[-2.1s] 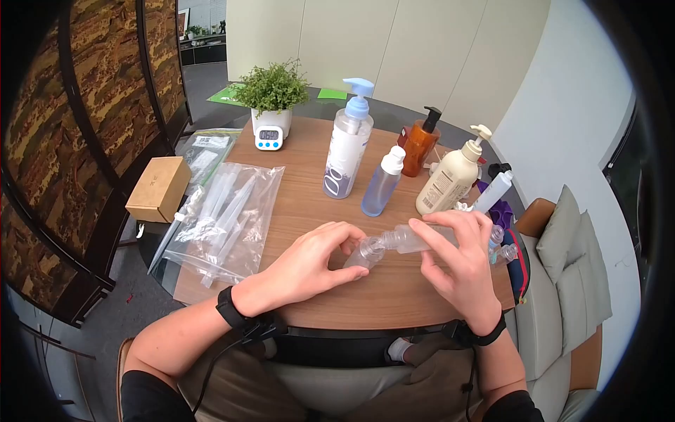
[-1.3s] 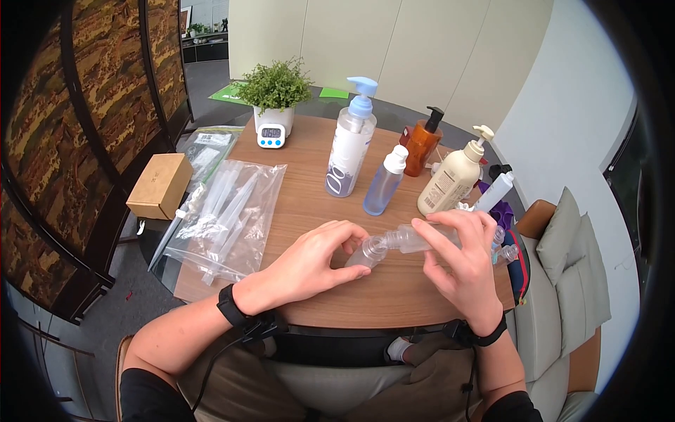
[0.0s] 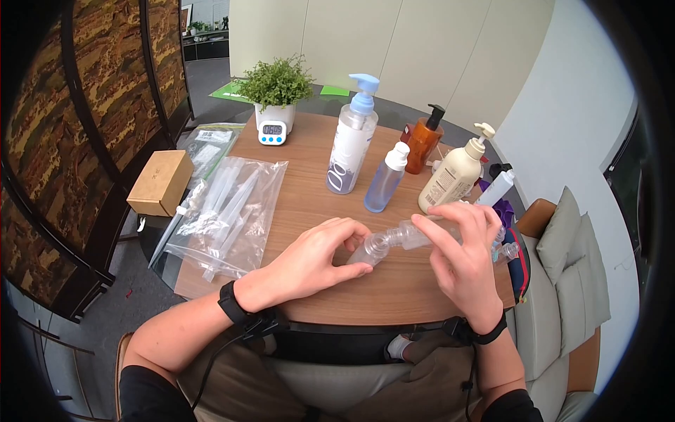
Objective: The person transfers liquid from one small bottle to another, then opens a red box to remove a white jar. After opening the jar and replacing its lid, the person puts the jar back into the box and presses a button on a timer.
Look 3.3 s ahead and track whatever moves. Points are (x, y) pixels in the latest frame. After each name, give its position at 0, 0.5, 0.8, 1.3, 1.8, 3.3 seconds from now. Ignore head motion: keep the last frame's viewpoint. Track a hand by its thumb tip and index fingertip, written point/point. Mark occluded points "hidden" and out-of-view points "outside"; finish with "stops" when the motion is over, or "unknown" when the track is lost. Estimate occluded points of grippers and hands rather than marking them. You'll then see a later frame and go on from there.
right hand: (439, 251)/(417, 219) (441, 248)/(418, 218) (440, 248)/(417, 219) (441, 244)/(415, 220) (445, 241)/(414, 222) (423, 249)/(421, 213)

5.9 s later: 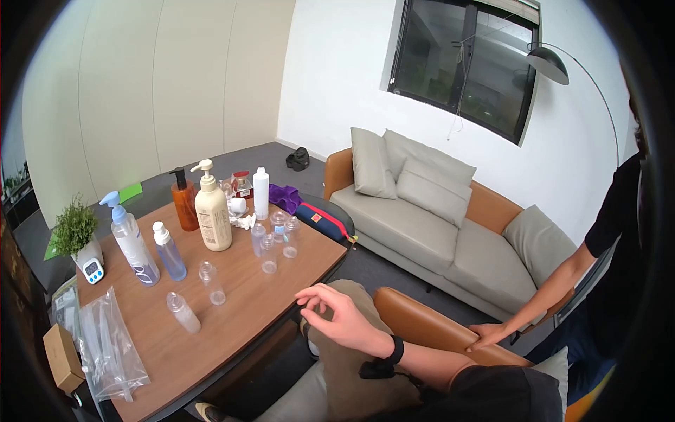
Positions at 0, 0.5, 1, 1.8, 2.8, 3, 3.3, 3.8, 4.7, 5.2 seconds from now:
small clear plastic bottle: (184, 313) (184, 313) (184, 314) (214, 313) (241, 274) (236, 278) (212, 266) (192, 277) (199, 281) (197, 277)
small clear plastic bottle: (212, 283) (212, 283) (212, 283) (212, 283) (207, 295) (197, 301) (175, 301) (170, 314) (181, 309) (180, 309)

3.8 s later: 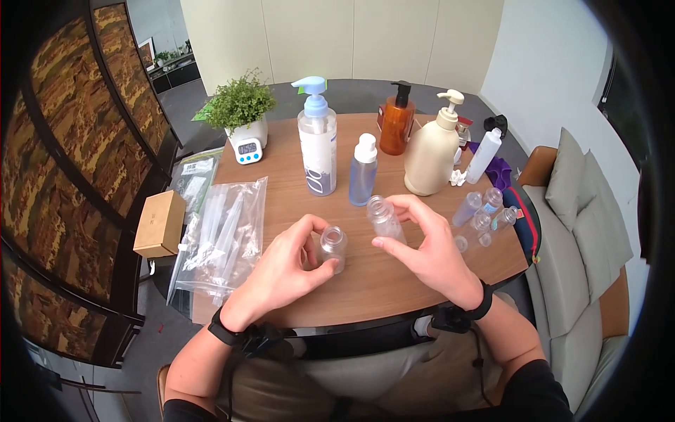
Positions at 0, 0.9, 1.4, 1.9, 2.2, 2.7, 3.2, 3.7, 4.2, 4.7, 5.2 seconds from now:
small clear plastic bottle: (333, 250) (349, 249) stops
left hand: (335, 262)/(326, 236) (352, 265)/(344, 237) stops
right hand: (377, 242)/(384, 205) (390, 249)/(382, 213) (396, 241)/(381, 209) (401, 238)/(381, 209) unknown

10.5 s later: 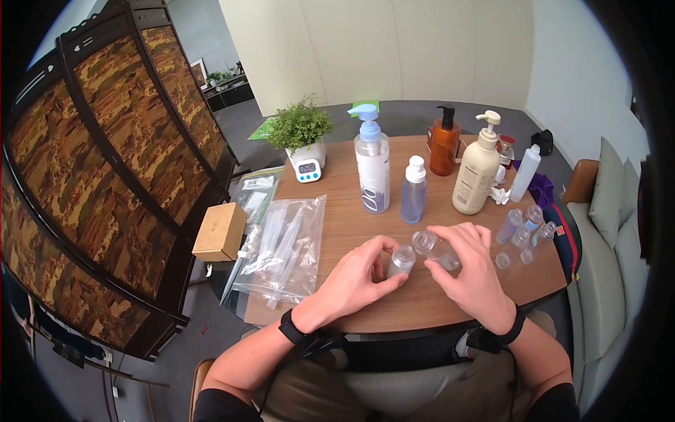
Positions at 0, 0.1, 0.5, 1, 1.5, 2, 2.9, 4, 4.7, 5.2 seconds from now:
left hand: (406, 278)/(394, 251) (406, 278)/(394, 251) (401, 277)/(394, 250) (400, 277)/(394, 250) (352, 236)/(358, 235) (355, 256)/(330, 277) (368, 266)/(345, 288) (367, 274)/(342, 287) stops
right hand: (432, 264)/(432, 233) (432, 264)/(435, 233) (436, 260)/(443, 232) (435, 262)/(441, 231) (481, 235)/(481, 211) (559, 207)/(548, 234) (502, 243)/(494, 261) (485, 271)/(485, 281) (482, 273)/(480, 284) (482, 269)/(476, 276)

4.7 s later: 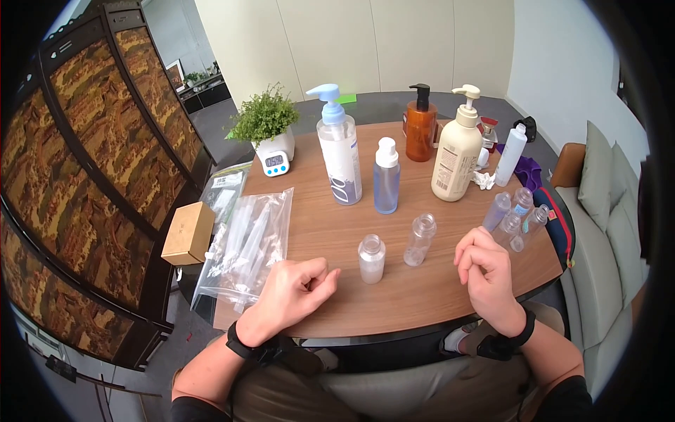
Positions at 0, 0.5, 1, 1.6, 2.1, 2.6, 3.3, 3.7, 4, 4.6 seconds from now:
left hand: (337, 274)/(311, 288) (339, 277)/(315, 290) (340, 278)/(319, 290) (342, 279)/(321, 290) (344, 280)/(322, 289) (343, 279)/(323, 289) (339, 278)/(320, 289) (339, 276)/(321, 288) (340, 276)/(323, 287) (347, 276)/(338, 262)
right hand: (469, 265)/(468, 278) (468, 261)/(462, 268) (467, 257)/(458, 265) (466, 257)/(457, 267) (467, 259)/(457, 268) (467, 260)/(458, 268) (479, 251)/(473, 261) (565, 195)/(562, 186) (553, 203)/(550, 193) (445, 264)/(450, 230)

